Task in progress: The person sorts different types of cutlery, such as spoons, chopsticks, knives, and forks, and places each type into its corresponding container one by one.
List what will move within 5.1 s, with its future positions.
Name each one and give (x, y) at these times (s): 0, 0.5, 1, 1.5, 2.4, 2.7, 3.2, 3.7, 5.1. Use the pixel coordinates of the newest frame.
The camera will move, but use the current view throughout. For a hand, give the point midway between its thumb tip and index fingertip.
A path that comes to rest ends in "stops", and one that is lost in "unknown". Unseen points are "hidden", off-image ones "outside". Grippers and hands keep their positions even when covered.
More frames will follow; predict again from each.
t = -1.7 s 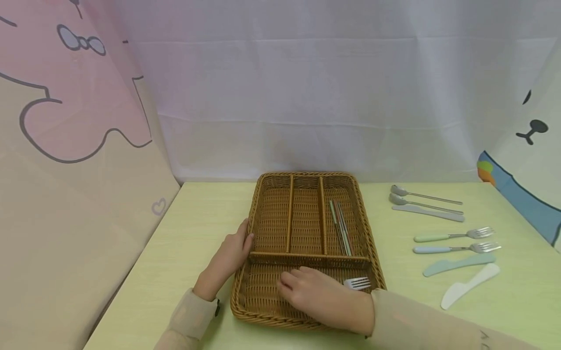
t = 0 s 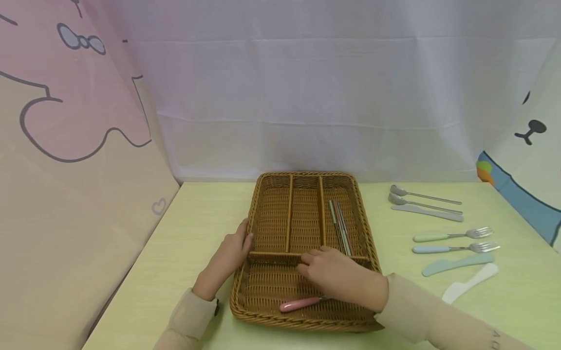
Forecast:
green-handled fork: (452, 235) (452, 235) (452, 235) (452, 235) (453, 235) (453, 235) (453, 236) (450, 233) (398, 225)
right hand: (307, 276) (337, 245) (374, 232) (401, 235) (420, 241) (421, 241) (419, 240) (417, 234) (367, 229)

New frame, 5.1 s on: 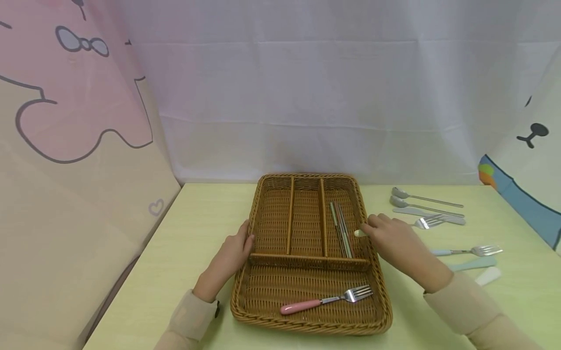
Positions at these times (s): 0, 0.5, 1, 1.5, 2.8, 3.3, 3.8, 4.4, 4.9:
green-handled fork: (400, 227) (373, 235) (346, 249) (329, 268) (327, 287) stops
right hand: (368, 231) (341, 241) (314, 260) (298, 283) (290, 297) (293, 295) (288, 302) (311, 270) (348, 243)

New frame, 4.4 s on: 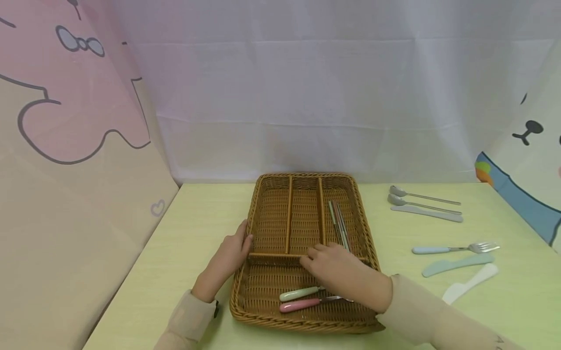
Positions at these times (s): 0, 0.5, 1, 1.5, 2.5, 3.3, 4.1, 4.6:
blue-handled fork: (455, 249) (455, 249) (455, 249) (455, 249) (455, 247) (448, 242) (429, 233) (415, 233)
right hand: (310, 269) (347, 241) (382, 237) (410, 243) (428, 251) (422, 243) (402, 236) (388, 236)

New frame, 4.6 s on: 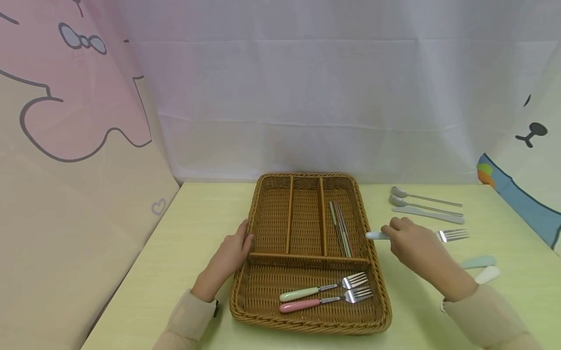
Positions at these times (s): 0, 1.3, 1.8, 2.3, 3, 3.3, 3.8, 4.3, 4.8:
blue-handled fork: (416, 235) (348, 264) (330, 274) (323, 278) stops
right hand: (389, 238) (320, 267) (302, 278) (295, 281) (300, 283) (300, 284) (304, 276) (325, 255) (371, 240)

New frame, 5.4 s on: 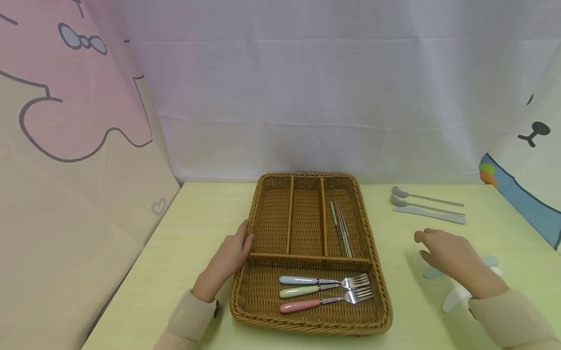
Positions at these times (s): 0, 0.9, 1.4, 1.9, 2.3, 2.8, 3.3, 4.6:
mint-green plastic knife: (461, 265) (461, 265) (458, 263) (454, 257) (449, 249) (437, 237) (421, 228) (360, 213)
right hand: (418, 251) (453, 263) (455, 267) (453, 261) (450, 252) (432, 240) (416, 231) (359, 218)

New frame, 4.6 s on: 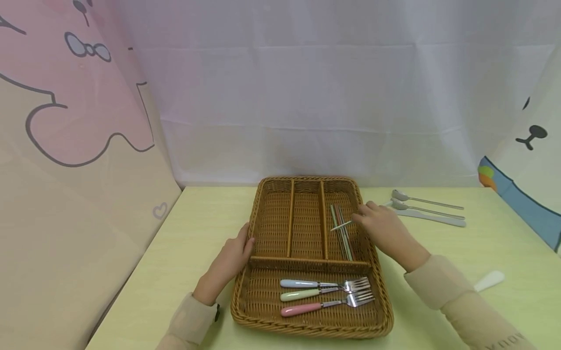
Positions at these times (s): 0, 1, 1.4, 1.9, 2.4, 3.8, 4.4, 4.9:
mint-green plastic knife: (360, 216) (327, 219) (321, 220) (317, 226) (319, 233) stops
right hand: (359, 221) (325, 224) (323, 228) (322, 235) (321, 236) (374, 226) (419, 247) (447, 264)

